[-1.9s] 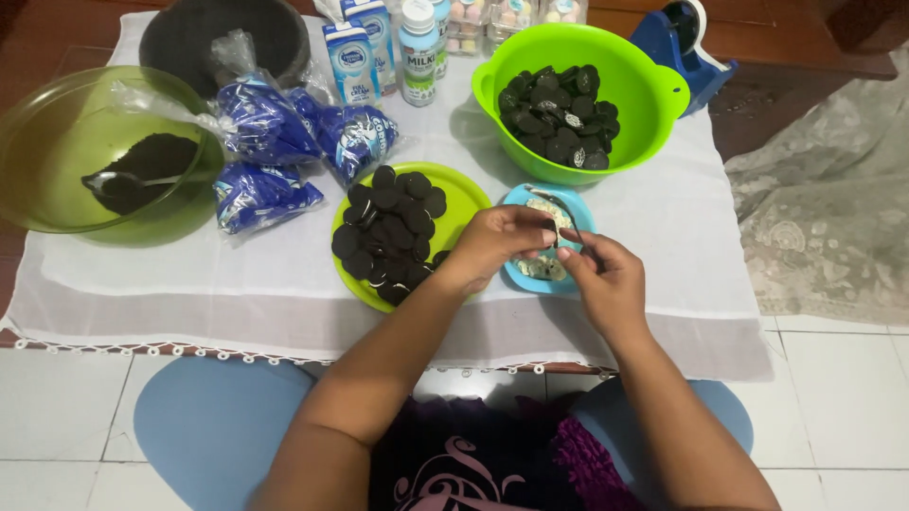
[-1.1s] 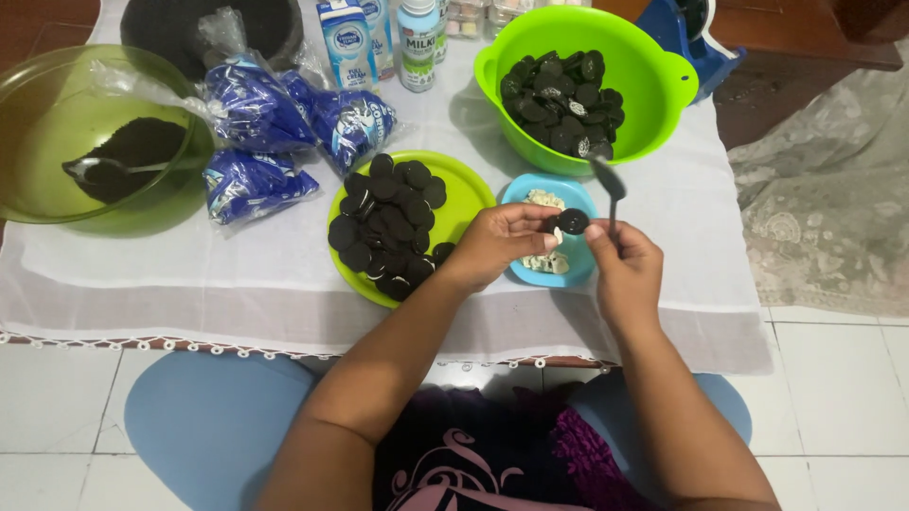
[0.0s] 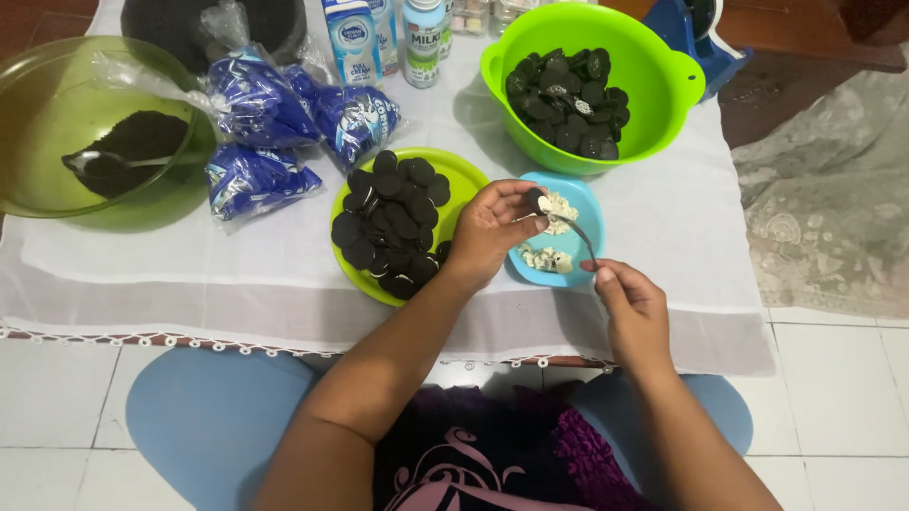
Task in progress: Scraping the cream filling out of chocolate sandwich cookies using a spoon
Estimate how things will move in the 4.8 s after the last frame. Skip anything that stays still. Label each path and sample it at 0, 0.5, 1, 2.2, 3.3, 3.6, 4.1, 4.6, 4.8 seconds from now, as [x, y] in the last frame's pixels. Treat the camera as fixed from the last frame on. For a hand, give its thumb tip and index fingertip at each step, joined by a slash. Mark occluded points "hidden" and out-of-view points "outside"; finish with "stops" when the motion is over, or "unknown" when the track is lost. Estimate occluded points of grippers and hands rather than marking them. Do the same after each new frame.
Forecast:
metal spoon: [581, 236] [576, 237] [575, 230] [650, 213] [630, 219] [628, 216] [583, 195] [552, 201] [548, 206]
chocolate sandwich cookie: hidden hidden hidden hidden hidden hidden hidden [506, 229] [529, 230]
left hand: [548, 223]/[532, 183] [547, 225]/[530, 187] [553, 229]/[536, 194] [496, 131]/[493, 119] [418, 200]/[426, 202] [420, 203]/[429, 209] [421, 206]/[429, 208] [498, 233]/[496, 196] [521, 233]/[513, 204]
right hand: [601, 269]/[590, 260] [596, 271]/[583, 264] [594, 269]/[581, 261] [659, 255]/[639, 249] [640, 257]/[622, 247] [639, 257]/[621, 247] [597, 236]/[576, 232] [545, 245]/[540, 228] [537, 249]/[540, 236]

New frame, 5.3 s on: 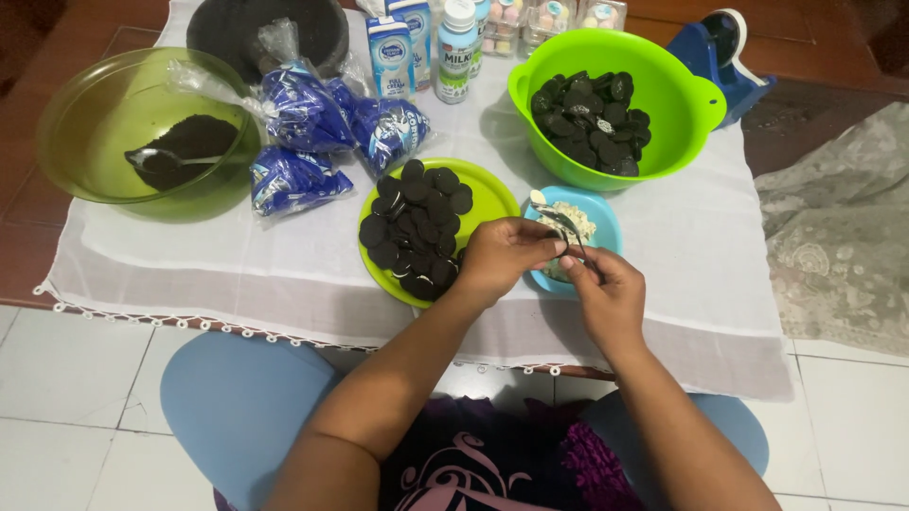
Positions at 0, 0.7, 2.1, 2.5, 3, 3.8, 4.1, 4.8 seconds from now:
metal spoon: [571, 227] [628, 211] [653, 199] [621, 210] [596, 247] [595, 249] [595, 247] [634, 232]
chocolate sandwich cookie: [562, 247] [587, 237] [610, 233] [589, 233] [568, 222] [568, 223] [569, 223] [586, 236]
left hand: [564, 246]/[553, 232] [550, 236]/[550, 207] [591, 259]/[597, 209] [590, 253]/[593, 214] [576, 240]/[569, 209] [576, 245]/[569, 211] [577, 247]/[572, 214] [598, 255]/[593, 203]
right hand: [561, 261]/[566, 248] [600, 248]/[602, 247] [617, 244]/[619, 253] [629, 249]/[605, 249] [617, 284]/[604, 279] [615, 285]/[600, 284] [616, 283]/[600, 283] [640, 270]/[621, 268]

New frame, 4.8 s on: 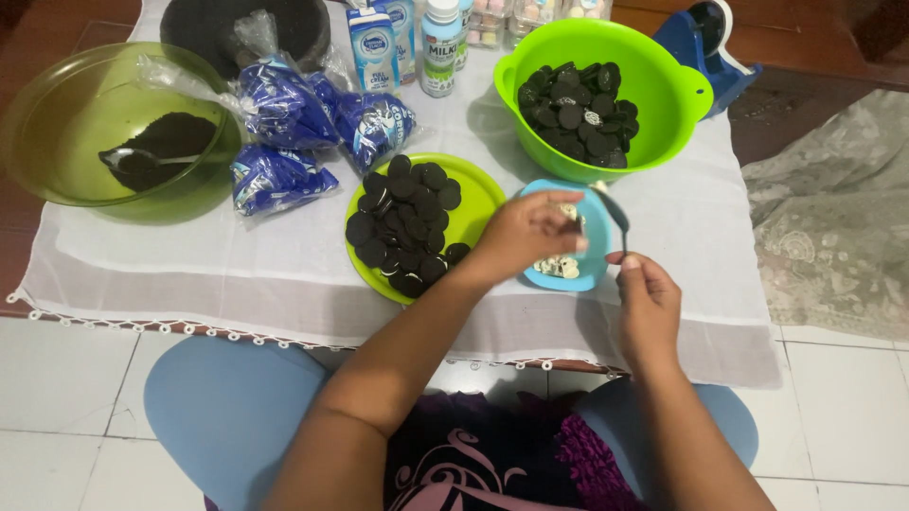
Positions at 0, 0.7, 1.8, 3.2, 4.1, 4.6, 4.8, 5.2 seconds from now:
metal spoon: [621, 223] [636, 223] [575, 196] [641, 179] [618, 184] [590, 234] stops
chocolate sandwich cookie: hidden hidden [552, 222] [592, 223] [574, 213] [557, 207] stops
left hand: [585, 247]/[580, 194] [480, 222]/[483, 213] [555, 224]/[546, 210] [600, 161]/[582, 128] [576, 234]/[571, 195] [562, 221]/[554, 195] [565, 224]/[558, 200] [565, 228]/[557, 201]
right hand: [628, 261]/[608, 259] [639, 261]/[619, 257] [558, 241]/[562, 226] [613, 226]/[611, 223] [624, 223]/[597, 233] [610, 269]/[591, 271] [607, 266]/[587, 268] [603, 268]/[583, 272]

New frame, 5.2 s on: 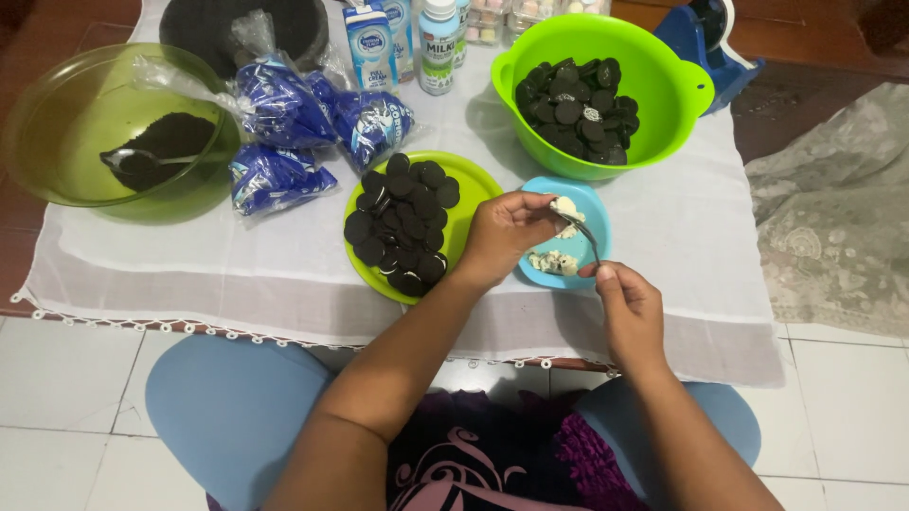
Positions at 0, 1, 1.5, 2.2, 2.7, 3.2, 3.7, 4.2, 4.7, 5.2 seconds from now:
metal spoon: [585, 231] [589, 229] [629, 214] [644, 213] [627, 207] [569, 188] [577, 191] [627, 172] [676, 164] [634, 173]
chocolate sandwich cookie: [560, 210] [566, 208] [581, 207] hidden hidden hidden hidden hidden hidden hidden
chocolate sandwich cookie: hidden hidden hidden [460, 285] [501, 252] [544, 217] [549, 221] [576, 212] [616, 203] [586, 219]
left hand: [564, 227]/[557, 200] [572, 229]/[564, 198] [590, 219]/[582, 190] [520, 230]/[530, 215] [475, 273]/[474, 266] [547, 226]/[540, 209] [552, 232]/[546, 213] [547, 224]/[548, 190] [590, 164]/[609, 61] [587, 247]/[577, 160]
right hand: [602, 267]/[583, 272] [604, 263]/[584, 269] [634, 253]/[609, 258] [646, 251]/[621, 256] [632, 248]/[606, 250] [548, 234]/[553, 219] [557, 229]/[559, 219] [589, 216]/[588, 219] [630, 212]/[633, 216] [598, 221]/[601, 234]

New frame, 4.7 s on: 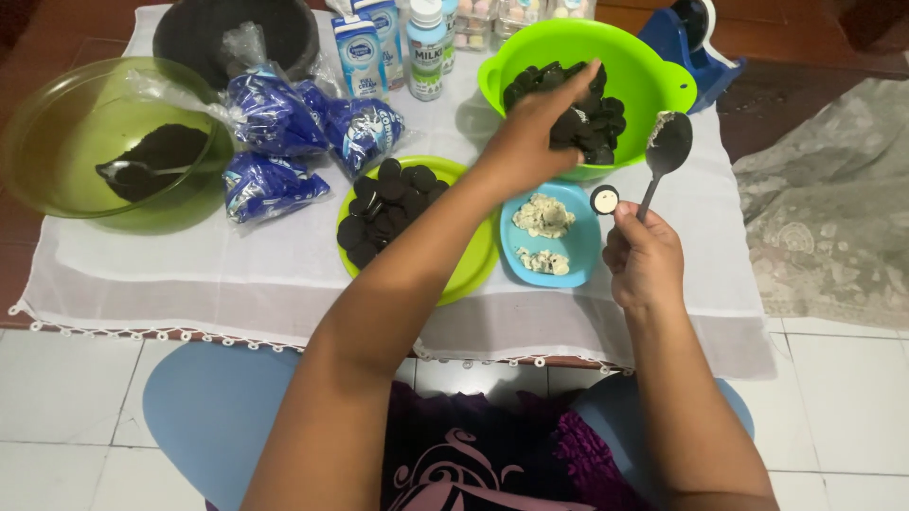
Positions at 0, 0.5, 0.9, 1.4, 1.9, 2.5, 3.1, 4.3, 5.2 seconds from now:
metal spoon: [662, 160] [621, 170] [589, 183] [593, 183] [575, 226] [575, 222] [572, 227] [576, 243] [589, 259]
chocolate sandwich cookie: [605, 200] [575, 216] [567, 225] [563, 223] [544, 194] [552, 200] [545, 205] [555, 216] [532, 252]
left hand: [578, 162]/[592, 61] [577, 243]/[565, 158] [567, 247]/[560, 176] [564, 245]/[558, 169] [554, 216]/[537, 176] [562, 225]/[548, 195] [555, 223]/[544, 192] [567, 231]/[559, 213] [536, 263]/[525, 260]
right hand: [619, 208]/[622, 212] [588, 218]/[590, 230] [597, 222]/[575, 228] [603, 220]/[581, 225] [590, 262]/[572, 265] [589, 253]/[571, 254] [585, 256]/[566, 259] [606, 265]/[596, 269] [631, 276]/[622, 268]

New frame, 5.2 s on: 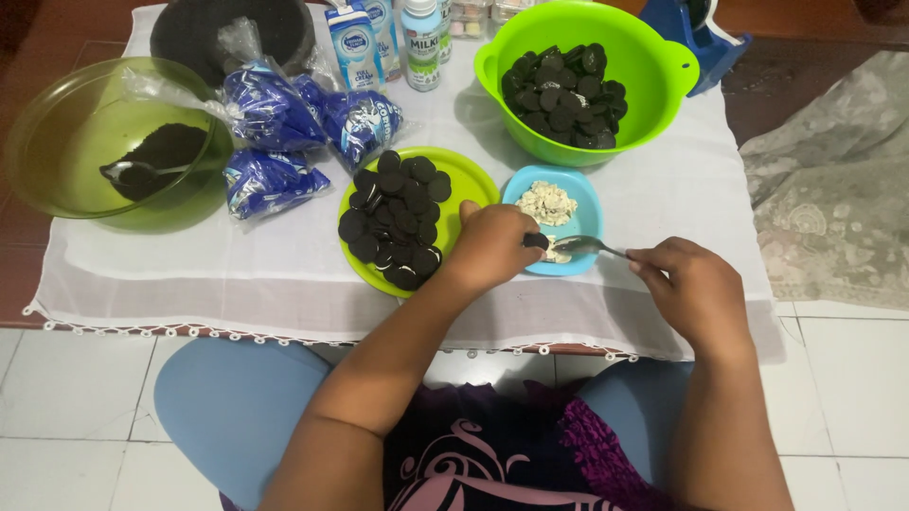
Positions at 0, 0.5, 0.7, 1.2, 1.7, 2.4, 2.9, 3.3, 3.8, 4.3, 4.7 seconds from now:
metal spoon: [594, 247] [602, 243] [612, 220] [595, 208] [603, 203] [667, 182] [641, 186] [562, 190] [463, 235] [478, 226] [487, 253]
chocolate sandwich cookie: [535, 241] [529, 215] [528, 203] [556, 194] [560, 189] hidden hidden hidden hidden hidden hidden
left hand: [540, 252]/[528, 250] [523, 218]/[523, 212] [521, 207]/[527, 195] [554, 202]/[555, 181] [559, 200]/[560, 177] [528, 106]/[517, 66] [362, 182]/[366, 181] [374, 167]/[365, 192] [374, 159]/[365, 195] [339, 202]/[348, 202] [345, 231]/[348, 229]
right hand: [637, 262]/[627, 255] [643, 264]/[638, 262] [655, 248]/[642, 245] [616, 242]/[602, 236] [620, 240]/[604, 236] [673, 225]/[654, 226] [648, 230]/[632, 225] [576, 243]/[559, 242] [485, 271]/[481, 283] [497, 267]/[489, 275] [506, 291]/[498, 299]

